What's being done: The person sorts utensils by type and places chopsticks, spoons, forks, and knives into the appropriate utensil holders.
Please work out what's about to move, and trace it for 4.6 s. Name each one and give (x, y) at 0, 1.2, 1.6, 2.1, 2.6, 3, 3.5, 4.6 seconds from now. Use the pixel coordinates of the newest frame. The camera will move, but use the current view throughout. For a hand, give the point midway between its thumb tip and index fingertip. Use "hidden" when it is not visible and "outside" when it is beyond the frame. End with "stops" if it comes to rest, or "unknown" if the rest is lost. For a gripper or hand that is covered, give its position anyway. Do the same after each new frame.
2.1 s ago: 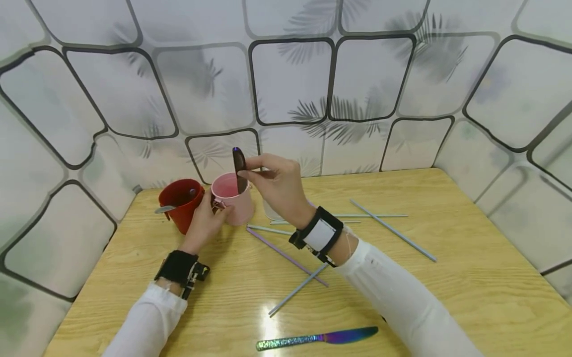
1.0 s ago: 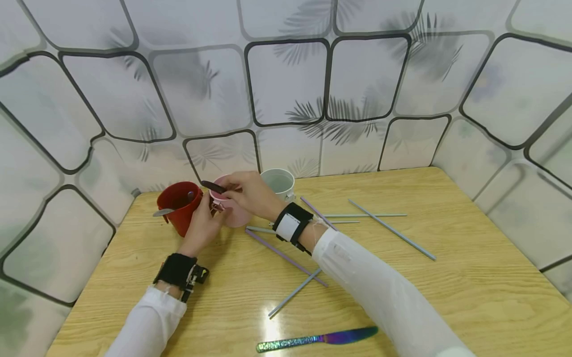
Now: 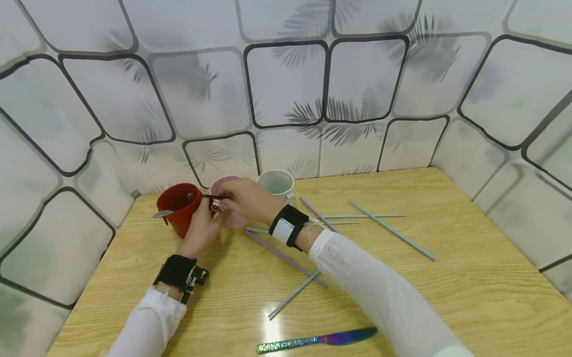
iridescent knife with green handle: (317, 340) (317, 340) (317, 340) (317, 340) (317, 340) (317, 340) (317, 340) (294, 344)
right hand: (220, 200) (217, 200) (231, 211) (253, 258) (286, 293) (296, 318) (303, 339) (297, 347)

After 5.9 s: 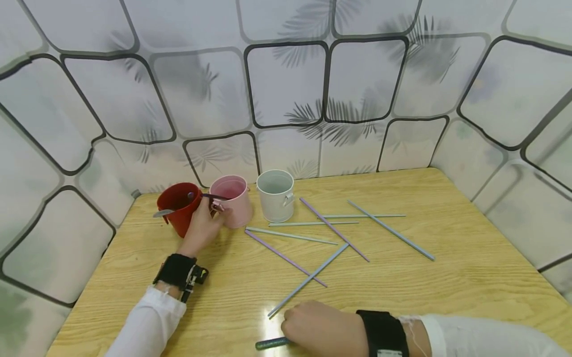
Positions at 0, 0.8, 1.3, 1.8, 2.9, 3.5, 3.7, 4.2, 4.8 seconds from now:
iridescent knife with green handle: (284, 341) (281, 335) (279, 335) (283, 328) (276, 246) (260, 195) (253, 183) (238, 177) (234, 172)
right hand: (293, 346) (293, 334) (292, 337) (293, 328) (272, 244) (260, 192) (253, 183) (238, 174) (234, 169)

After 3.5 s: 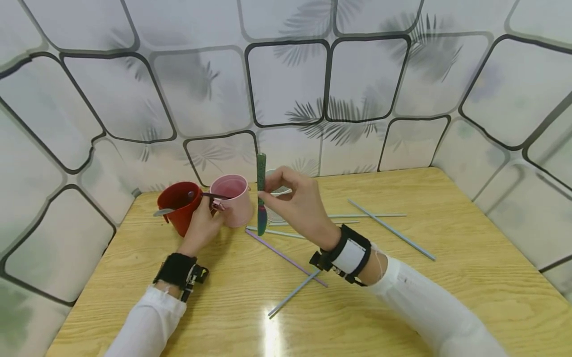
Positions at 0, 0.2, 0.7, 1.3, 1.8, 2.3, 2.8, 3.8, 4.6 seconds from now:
iridescent knife with green handle: (261, 194) (254, 183) (239, 177) (235, 171) (232, 181) (228, 188) (224, 194) (209, 195) (208, 195)
right hand: (261, 192) (253, 182) (238, 173) (235, 168) (232, 179) (230, 191) (228, 198) (223, 199) (247, 195)

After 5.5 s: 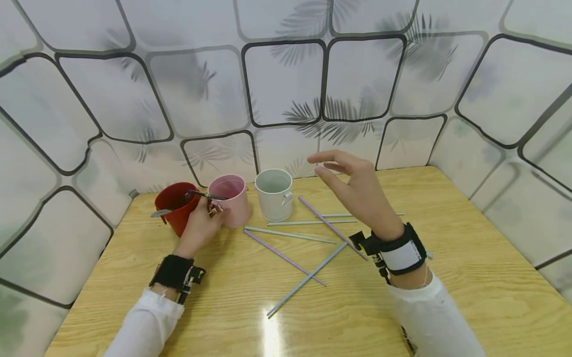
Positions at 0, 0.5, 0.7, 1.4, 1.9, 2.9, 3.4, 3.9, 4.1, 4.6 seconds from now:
left hand: (222, 204) (221, 219) (220, 227) (250, 198) (263, 192) (268, 192) stops
right hand: (312, 165) (314, 164) (314, 164) (314, 167) (312, 168) (309, 171) (309, 171) (320, 167) (332, 164) (360, 182)

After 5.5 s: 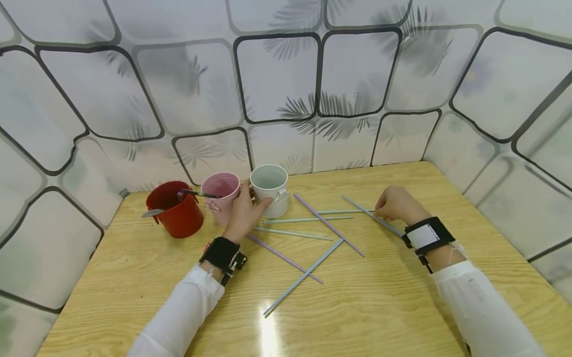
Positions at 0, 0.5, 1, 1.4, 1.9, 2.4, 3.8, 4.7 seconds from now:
light blue chopstick: (385, 224) (384, 224) (384, 223) (382, 222) (383, 222) (381, 215) (331, 150) (287, 141)
right hand: (374, 214) (373, 219) (374, 220) (374, 220) (374, 221) (370, 212) (326, 152) (284, 147)

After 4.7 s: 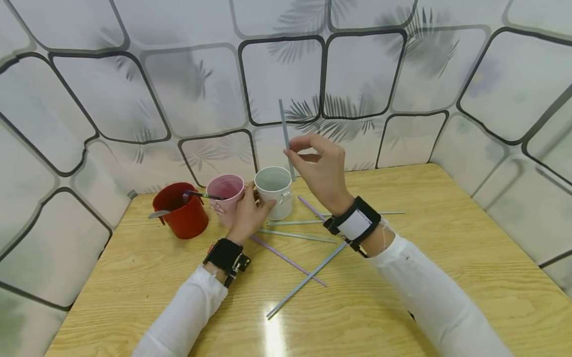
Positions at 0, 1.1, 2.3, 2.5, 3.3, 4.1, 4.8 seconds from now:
light blue chopstick: (287, 142) (276, 164) (270, 190) stops
right hand: (288, 149) (275, 168) (273, 189) (272, 190) (270, 192) (284, 182) (307, 182)

